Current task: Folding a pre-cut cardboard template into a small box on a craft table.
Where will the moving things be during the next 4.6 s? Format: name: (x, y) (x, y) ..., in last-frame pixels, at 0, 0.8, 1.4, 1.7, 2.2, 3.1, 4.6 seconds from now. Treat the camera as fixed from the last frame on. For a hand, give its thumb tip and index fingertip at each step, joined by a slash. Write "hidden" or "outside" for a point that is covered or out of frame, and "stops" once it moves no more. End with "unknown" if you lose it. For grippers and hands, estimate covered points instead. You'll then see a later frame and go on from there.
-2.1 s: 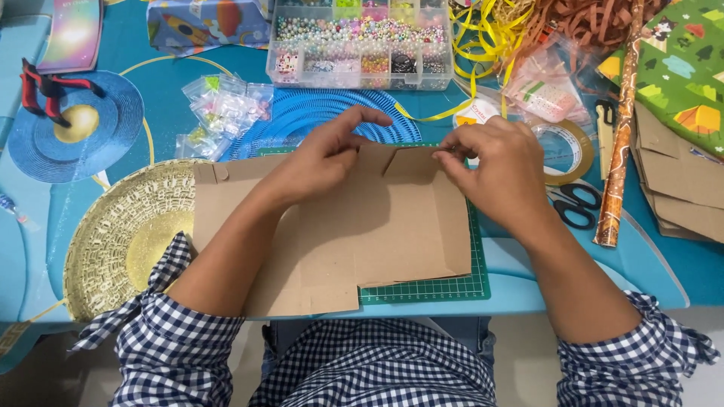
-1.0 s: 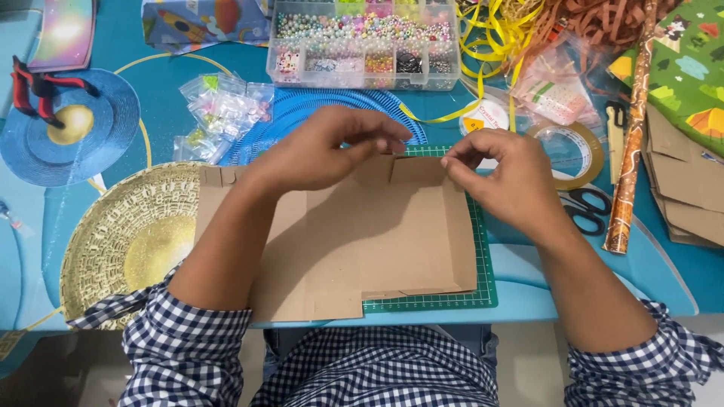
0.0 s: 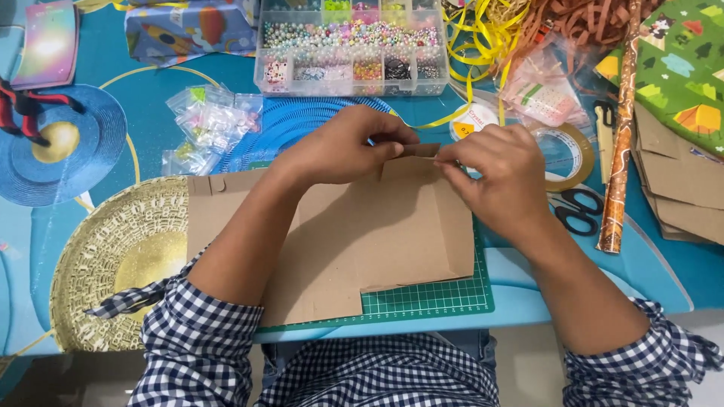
brown cardboard box template: (336, 237) (336, 241) (339, 238) (339, 239) (339, 239) (343, 255) (436, 211)
left hand: (397, 148)/(416, 147) (414, 134)/(414, 150) (417, 134)/(418, 153) (414, 135)/(415, 149) (411, 138)/(413, 143) (420, 183)/(436, 161) (362, 318)/(361, 314)
right hand: (443, 159)/(440, 156) (442, 151)/(441, 148) (444, 153)/(439, 152) (441, 159)/(437, 155) (443, 163)/(441, 155) (456, 167)/(453, 176) (413, 325)/(393, 300)

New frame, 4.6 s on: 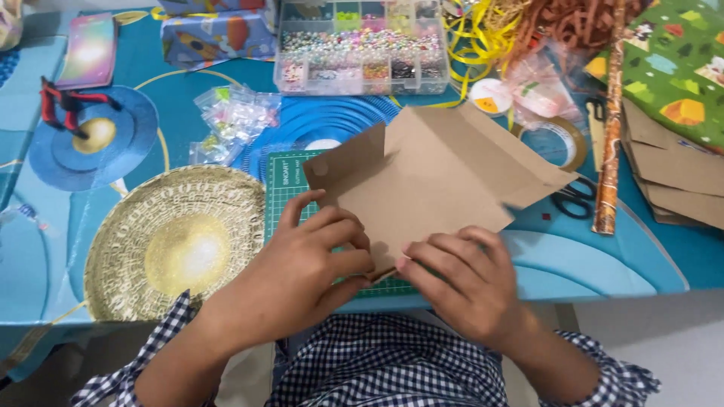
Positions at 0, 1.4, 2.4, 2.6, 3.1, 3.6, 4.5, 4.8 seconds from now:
brown cardboard box template: (436, 181) (410, 181) (410, 179) (409, 177) (411, 178) (408, 176) (410, 182) (406, 205)
left hand: (371, 279)/(369, 275) (348, 270)/(352, 278) (349, 268)/(349, 278) (354, 267)/(359, 277) (349, 263)/(360, 278) (356, 270)/(363, 267) (357, 274)/(355, 284) (374, 316)/(364, 316)
right hand: (416, 279)/(398, 260) (369, 289)/(369, 289) (372, 290)/(368, 286) (371, 282)/(363, 276) (372, 298)/(374, 297) (373, 299)/(368, 295) (444, 257)/(468, 231) (477, 246)/(490, 254)

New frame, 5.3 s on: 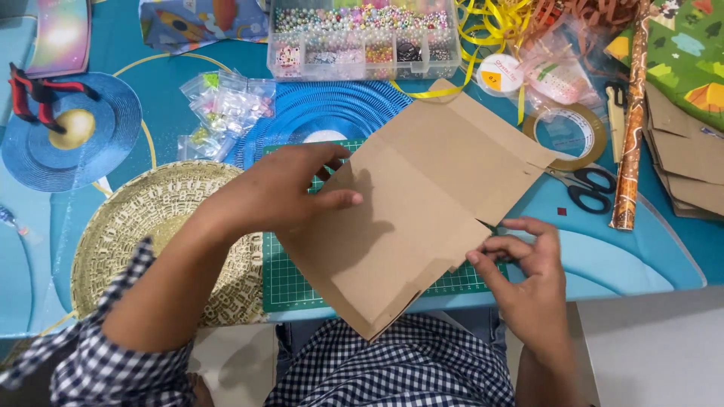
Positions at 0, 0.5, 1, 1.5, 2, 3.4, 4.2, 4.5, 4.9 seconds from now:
brown cardboard box template: (413, 203) (416, 191) (419, 194) (408, 209) (415, 208) (414, 207) (422, 198) (427, 191) (433, 173)
left hand: (358, 198)/(355, 168) (455, 356)/(413, 281) (419, 345)/(431, 297) (383, 172)/(377, 144) (358, 161)/(379, 158) (358, 158)/(361, 169) (387, 144)/(363, 170) (386, 148)/(353, 83) (461, 266)/(428, 254)
right hand: (473, 254)/(507, 226) (486, 258)/(464, 240) (465, 226)/(459, 233) (445, 253)/(438, 258) (442, 256)/(441, 232) (444, 274)/(477, 285) (433, 265)/(450, 243) (446, 258)/(438, 251) (458, 261)/(447, 249)

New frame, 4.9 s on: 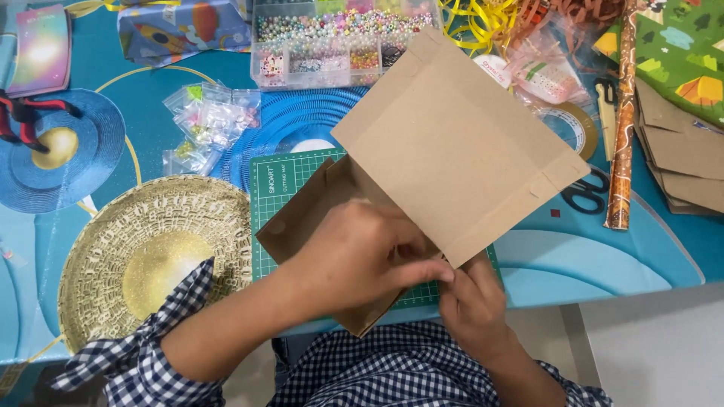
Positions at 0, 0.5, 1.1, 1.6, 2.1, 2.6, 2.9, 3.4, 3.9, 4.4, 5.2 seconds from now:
brown cardboard box template: (419, 181) (414, 183) (407, 196) (403, 201) (401, 201) (402, 200) (401, 203) (399, 202) (396, 202) (394, 201) (374, 180)
left hand: (448, 277)/(416, 265) (430, 276)/(426, 278) (412, 263)/(409, 271) (412, 268)/(409, 273) (410, 267)/(407, 274) (407, 262)/(403, 273) (412, 263)/(407, 272) (407, 259)/(411, 270) (409, 253)/(402, 277) (406, 266)/(415, 269) (397, 236)/(399, 224)
right hand: (449, 268)/(437, 257) (441, 265)/(428, 251) (431, 281)/(432, 284) (427, 284)/(425, 277) (425, 283)/(423, 273) (423, 284)/(419, 275) (422, 282)/(425, 280) (422, 283)/(420, 273) (442, 286)/(426, 270) (438, 284)/(435, 280) (418, 245)/(426, 244)

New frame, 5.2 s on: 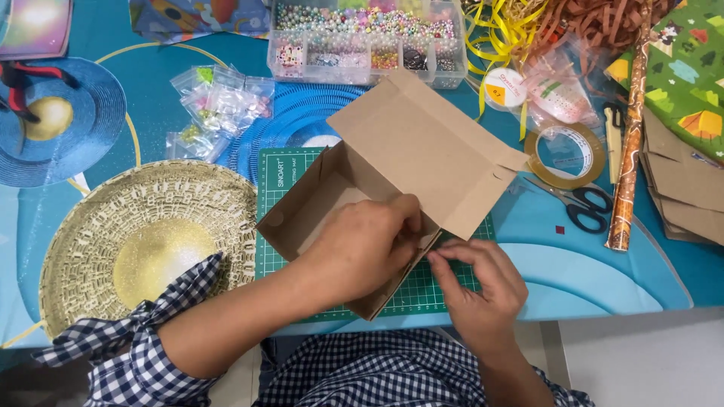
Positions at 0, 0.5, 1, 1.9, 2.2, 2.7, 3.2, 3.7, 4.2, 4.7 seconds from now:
brown cardboard box template: (390, 184) (396, 181) (408, 194) (373, 131) (371, 118) (334, 155) (367, 184) (376, 173) (375, 174) (383, 171)
left hand: (409, 242)/(412, 230) (418, 249)/(413, 272) (273, 123)/(329, 94) (343, 219)/(375, 155) (336, 195)/(351, 179) (368, 220)/(373, 224) (399, 221)/(394, 241) (390, 216)/(388, 225) (399, 213)/(397, 225) (401, 214)/(392, 227)
right hand: (430, 253)/(439, 253) (422, 299)/(445, 247) (476, 257)/(469, 256) (423, 117)/(429, 101) (376, 221)/(394, 191) (385, 234)/(388, 228) (410, 262)/(424, 261) (403, 245)/(413, 244) (407, 240)/(411, 231) (415, 244)/(414, 237)

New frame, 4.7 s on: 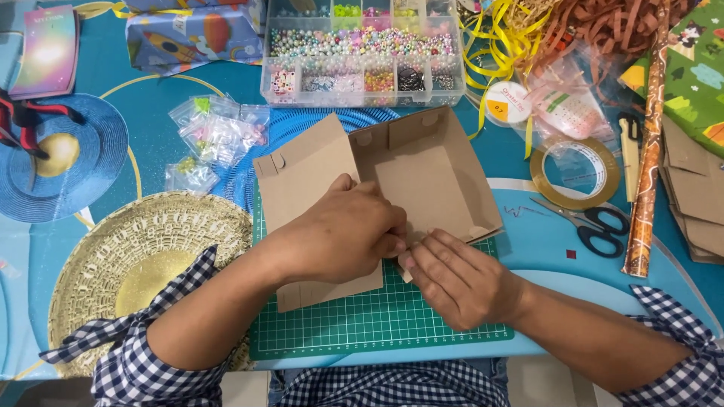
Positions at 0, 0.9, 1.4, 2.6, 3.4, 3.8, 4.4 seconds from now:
brown cardboard box template: (376, 198) (372, 197) (376, 196) (371, 208) (382, 141) (396, 172) (390, 183)
left hand: (396, 241)/(387, 254) (389, 246)/(400, 242) (364, 219)/(392, 193) (308, 212)/(284, 171) (274, 124)/(332, 108) (295, 128)/(332, 115) (310, 109)/(326, 112)
right hand: (409, 274)/(409, 266) (418, 263)/(405, 256) (406, 256)/(409, 246) (431, 130)/(436, 95) (444, 133)/(435, 114) (440, 143)/(449, 150) (461, 98)/(455, 95)

